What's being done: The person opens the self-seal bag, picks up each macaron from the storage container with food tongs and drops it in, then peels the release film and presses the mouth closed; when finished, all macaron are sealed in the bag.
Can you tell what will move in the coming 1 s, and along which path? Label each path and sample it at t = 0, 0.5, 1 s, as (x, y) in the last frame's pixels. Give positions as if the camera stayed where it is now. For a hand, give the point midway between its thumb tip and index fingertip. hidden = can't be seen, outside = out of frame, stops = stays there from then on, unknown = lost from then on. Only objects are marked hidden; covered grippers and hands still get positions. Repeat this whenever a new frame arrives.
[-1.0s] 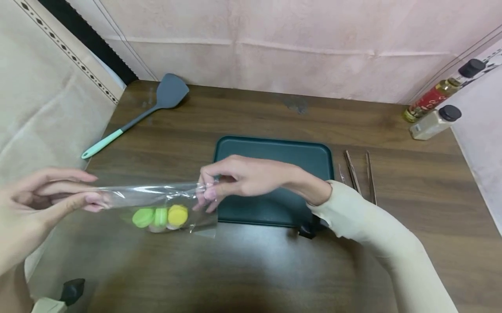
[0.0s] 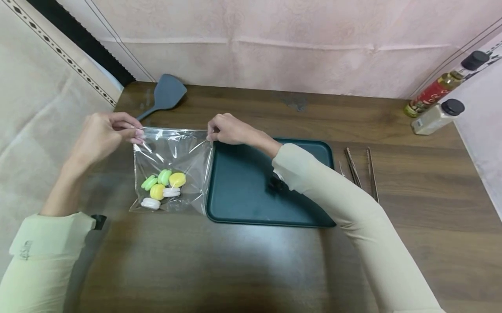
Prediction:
left hand: (139, 130) (149, 130) (154, 132)

